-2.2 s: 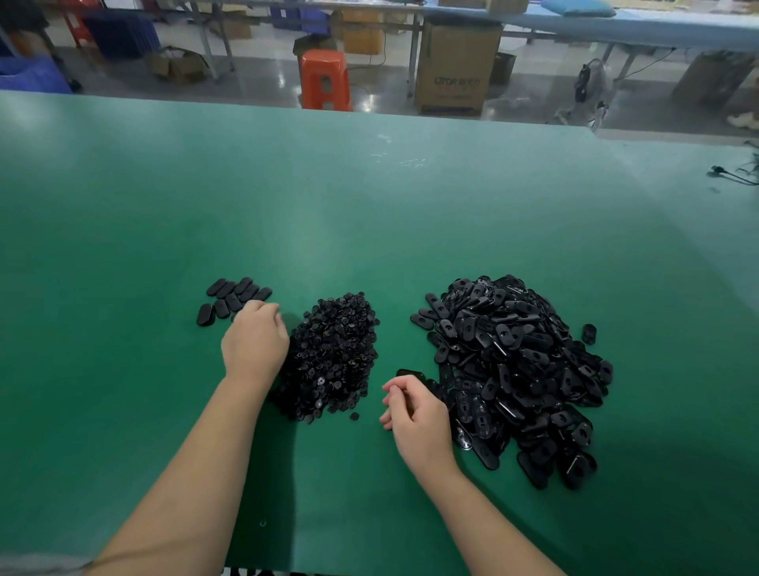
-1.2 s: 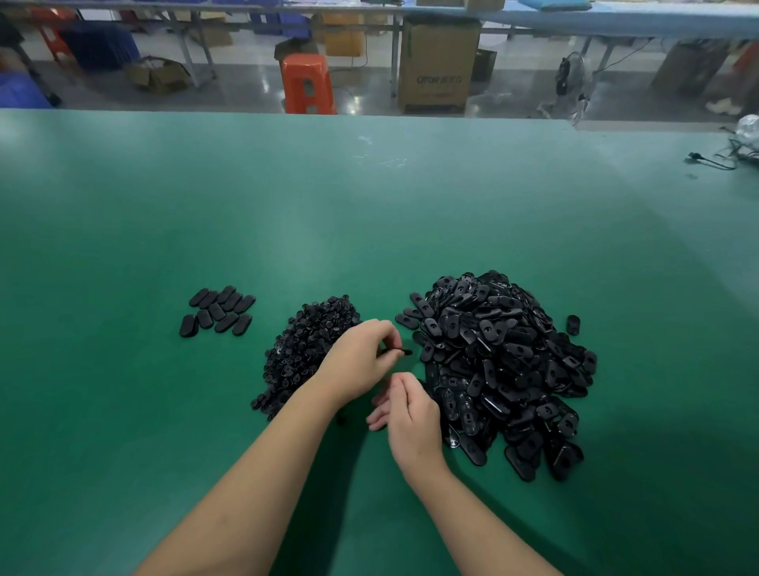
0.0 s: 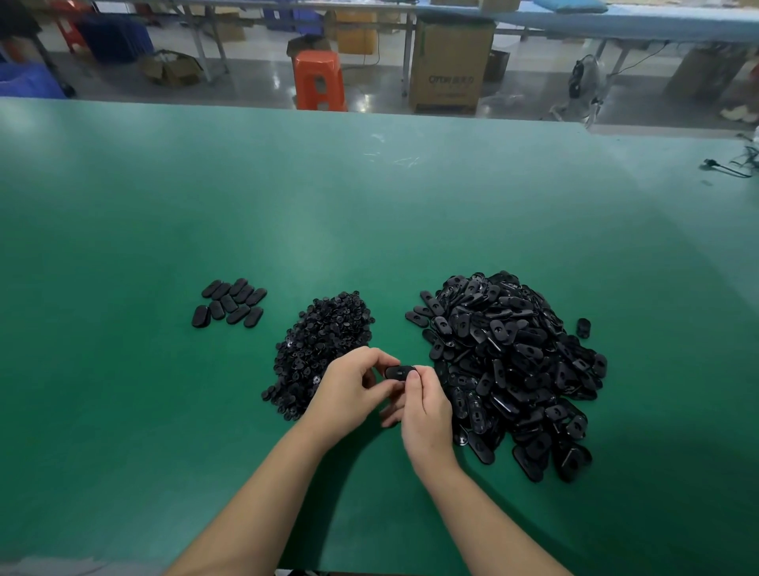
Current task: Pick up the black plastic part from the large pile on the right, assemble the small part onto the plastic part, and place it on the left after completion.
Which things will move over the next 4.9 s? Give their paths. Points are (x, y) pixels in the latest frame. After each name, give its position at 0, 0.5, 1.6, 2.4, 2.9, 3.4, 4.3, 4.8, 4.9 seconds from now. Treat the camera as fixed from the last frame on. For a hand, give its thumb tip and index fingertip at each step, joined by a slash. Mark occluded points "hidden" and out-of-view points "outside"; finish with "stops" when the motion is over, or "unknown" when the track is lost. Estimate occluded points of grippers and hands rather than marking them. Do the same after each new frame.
left hand: (395, 382)/(399, 369) (395, 387)/(392, 381) (316, 335)/(317, 339) (332, 345)/(342, 333) (358, 344)/(368, 342) (386, 370)/(391, 360) (392, 371)/(385, 369) (393, 372)/(393, 369) (393, 374)/(395, 373)
right hand: (412, 373)/(398, 381) (407, 376)/(399, 378) (402, 382)/(396, 365) (402, 384)/(396, 368) stops

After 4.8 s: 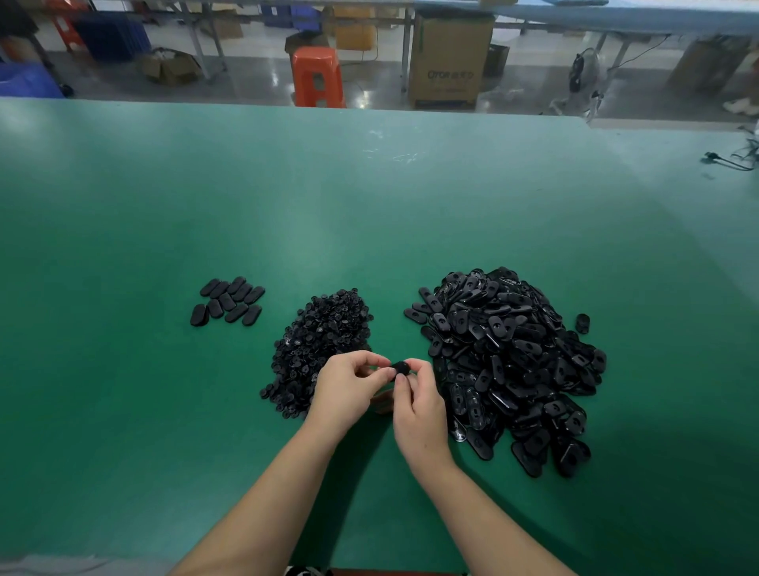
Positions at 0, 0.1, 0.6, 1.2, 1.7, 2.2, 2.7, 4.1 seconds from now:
black oval plastic part: (400, 368) (399, 368) (404, 369) (405, 369) (404, 369) (403, 369) (401, 371) (230, 337)
left hand: (391, 369)/(391, 366) (392, 371)/(394, 370) (396, 377)/(401, 376) (399, 379)/(407, 373) (401, 381)/(412, 376) (401, 381)/(407, 380) (390, 379)/(403, 378) (228, 340)/(220, 342)

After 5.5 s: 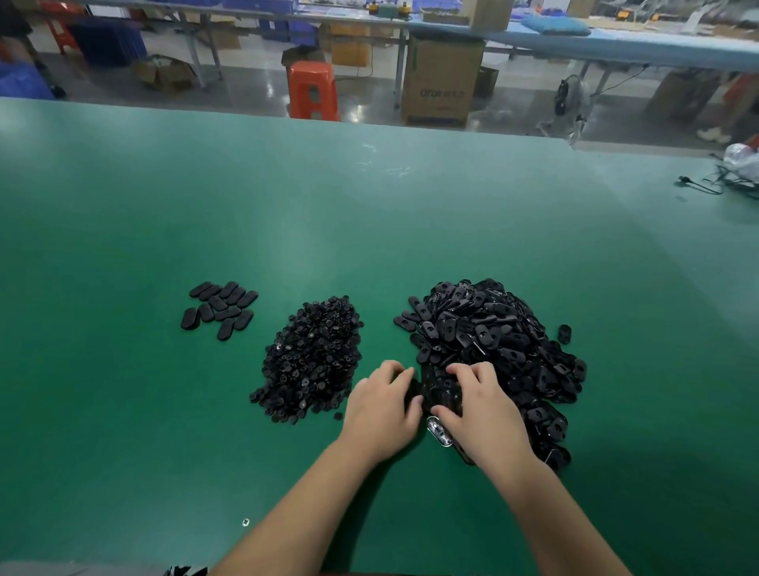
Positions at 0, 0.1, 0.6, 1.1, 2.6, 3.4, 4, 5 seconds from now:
black oval plastic part: (413, 390) (410, 391) (402, 383) (406, 380) (378, 382) (392, 378) (390, 379) (384, 378)
left hand: (419, 394)/(410, 368) (417, 398)/(411, 373) (398, 378)/(401, 377) (398, 386)/(401, 375) (331, 346)/(332, 351) (374, 375)/(380, 373) (375, 381)/(377, 382) (370, 371)/(377, 372)
right hand: (433, 405)/(448, 369) (433, 405)/(445, 370) (428, 382)/(420, 371) (415, 368)/(408, 362) (382, 392)/(385, 361) (390, 384)/(387, 375) (394, 383)/(385, 370) (383, 389)/(387, 374)

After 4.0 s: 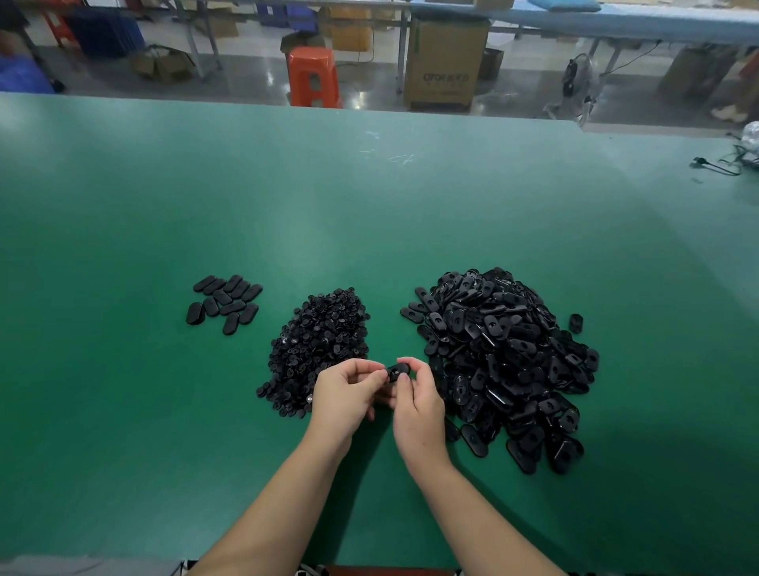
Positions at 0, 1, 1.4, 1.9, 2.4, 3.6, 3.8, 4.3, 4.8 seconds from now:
right hand: (402, 376)/(392, 363) (391, 382)/(394, 367) (390, 385)/(389, 365) (387, 388)/(389, 363) (389, 389)/(387, 364) (395, 380)/(384, 365) stops

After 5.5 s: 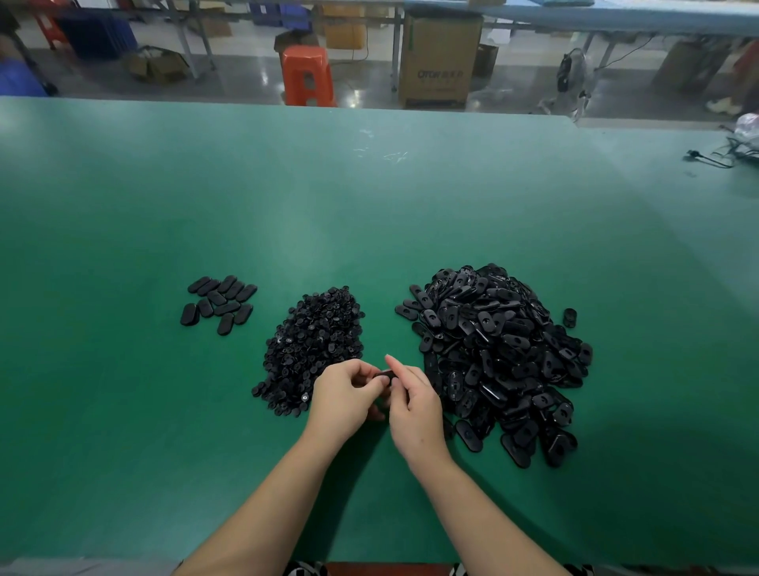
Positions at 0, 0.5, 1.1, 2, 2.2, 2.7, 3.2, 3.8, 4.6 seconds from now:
black oval plastic part: (385, 376) (387, 377) (207, 336) (209, 324) stops
black oval plastic part: hidden hidden hidden hidden hidden hidden hidden (418, 319) (392, 345)
left hand: (382, 378)/(382, 383) (384, 380)/(382, 384) (225, 329)/(225, 328) (229, 326)/(219, 314) (291, 301)/(292, 292) (437, 324)/(429, 299) (442, 326)/(428, 308) (405, 319)/(413, 332) (378, 344)/(393, 337)
right hand: (402, 381)/(390, 358) (403, 382)/(389, 359) (395, 381)/(386, 361) (386, 384)/(375, 370) (384, 385)/(372, 376) (391, 379)/(369, 377) (371, 399)/(377, 397) (382, 392)/(376, 388) (403, 367)/(392, 356)

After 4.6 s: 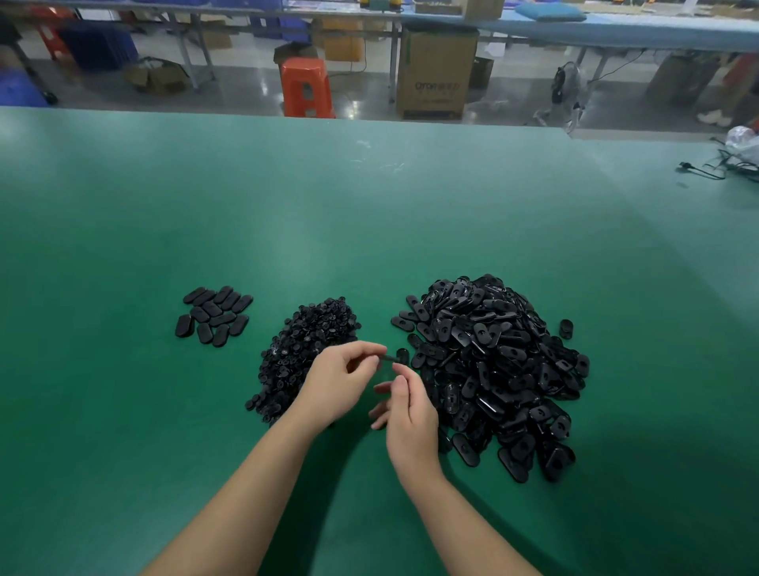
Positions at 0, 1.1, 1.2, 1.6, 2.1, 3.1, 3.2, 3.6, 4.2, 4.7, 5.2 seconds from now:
black oval plastic part: (388, 357) (387, 385) (385, 387) (371, 386) (380, 382) (378, 385) (379, 384) (382, 380) (385, 380) stops
left hand: (373, 357)/(388, 349) (372, 385)/(375, 390) (371, 382)/(374, 388) (369, 367)/(374, 363) (323, 350)/(317, 339) (313, 342)/(316, 343) (319, 344)/(325, 343) (357, 361)/(360, 355) (366, 369)/(371, 366) (375, 377)/(378, 376) (381, 377)/(384, 378)
right hand: (399, 380)/(388, 368) (381, 391)/(381, 373) (378, 392)/(379, 377) (377, 392)/(371, 385) (380, 394)/(381, 383) (389, 384)/(380, 370) (389, 384)/(380, 371) (392, 385)/(383, 376) stops

